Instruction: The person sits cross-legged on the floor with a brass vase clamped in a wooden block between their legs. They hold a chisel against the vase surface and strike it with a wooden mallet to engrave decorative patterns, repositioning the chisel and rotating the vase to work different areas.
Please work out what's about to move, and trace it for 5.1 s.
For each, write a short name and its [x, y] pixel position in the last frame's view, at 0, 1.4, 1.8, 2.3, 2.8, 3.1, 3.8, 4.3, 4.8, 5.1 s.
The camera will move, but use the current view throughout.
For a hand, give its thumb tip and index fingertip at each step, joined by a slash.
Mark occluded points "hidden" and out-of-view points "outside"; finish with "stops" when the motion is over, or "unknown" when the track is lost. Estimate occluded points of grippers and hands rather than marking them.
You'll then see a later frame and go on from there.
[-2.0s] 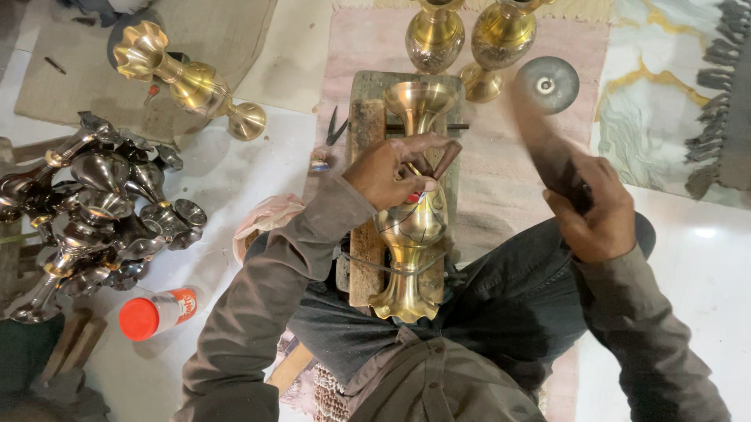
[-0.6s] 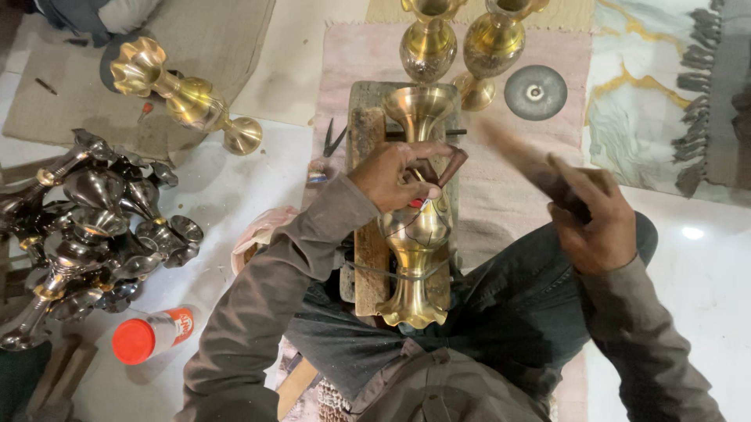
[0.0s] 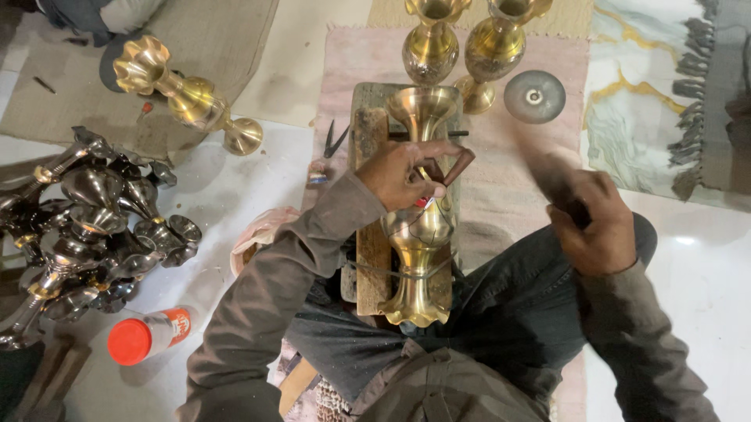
left hand: [445, 194]/[465, 148] [440, 202]/[462, 159] [440, 201]/[461, 158] [443, 201]/[467, 155] [443, 204]/[470, 159] [446, 204]/[469, 161] [444, 205]/[472, 165] [443, 206]/[469, 165] stops
right hand: [552, 211]/[567, 159] [562, 220]/[562, 173] [557, 220]/[567, 175] [566, 223]/[567, 172] [563, 224]/[577, 179] [560, 226]/[585, 171] [567, 226]/[576, 180] [574, 229]/[573, 177] [576, 222]/[603, 172] [561, 229]/[572, 182]

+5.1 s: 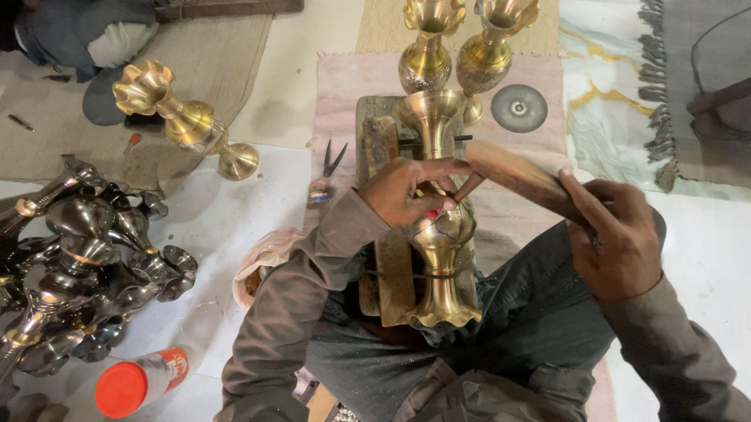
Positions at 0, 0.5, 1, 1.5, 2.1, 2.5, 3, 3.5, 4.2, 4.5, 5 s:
left hand: [454, 209]/[474, 167] [451, 209]/[473, 168] [450, 212]/[468, 170] [449, 209]/[472, 167] [453, 205]/[472, 167] [447, 213]/[466, 175] [410, 160]/[392, 131] [417, 157]/[393, 122] [451, 186]/[451, 138] [472, 210]/[504, 172] [472, 214]/[513, 182]
right hand: [571, 221]/[578, 173] [584, 221]/[586, 171] [581, 221]/[578, 181] [584, 226]/[590, 175] [577, 215]/[571, 181] [576, 212]/[612, 159] [493, 240]/[508, 212] [456, 234]/[462, 220] [482, 235]/[473, 225] [512, 268]/[518, 225] [512, 285]/[527, 241]

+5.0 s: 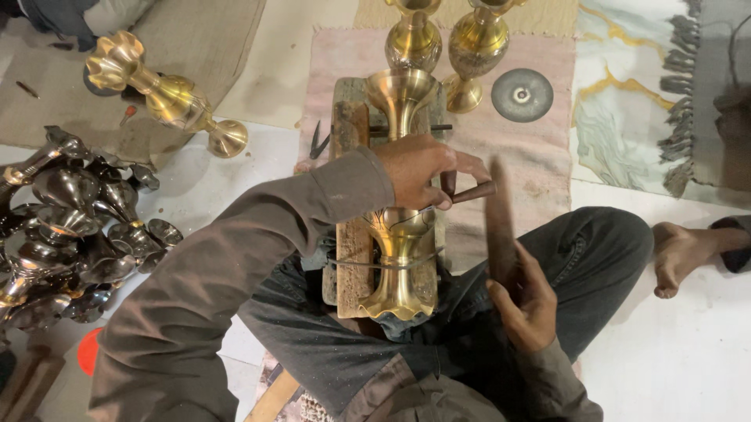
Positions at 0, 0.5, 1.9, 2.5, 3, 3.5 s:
left hand: [447, 209]/[493, 177] [446, 211]/[490, 187] [442, 208]/[494, 185] [436, 207]/[491, 188] [445, 211]/[496, 191] [436, 213]/[490, 193]
right hand: [490, 283]/[511, 239] [520, 271]/[554, 226] [519, 265]/[556, 224] [526, 263]/[569, 228] [526, 261]/[574, 226] [533, 264]/[557, 231]

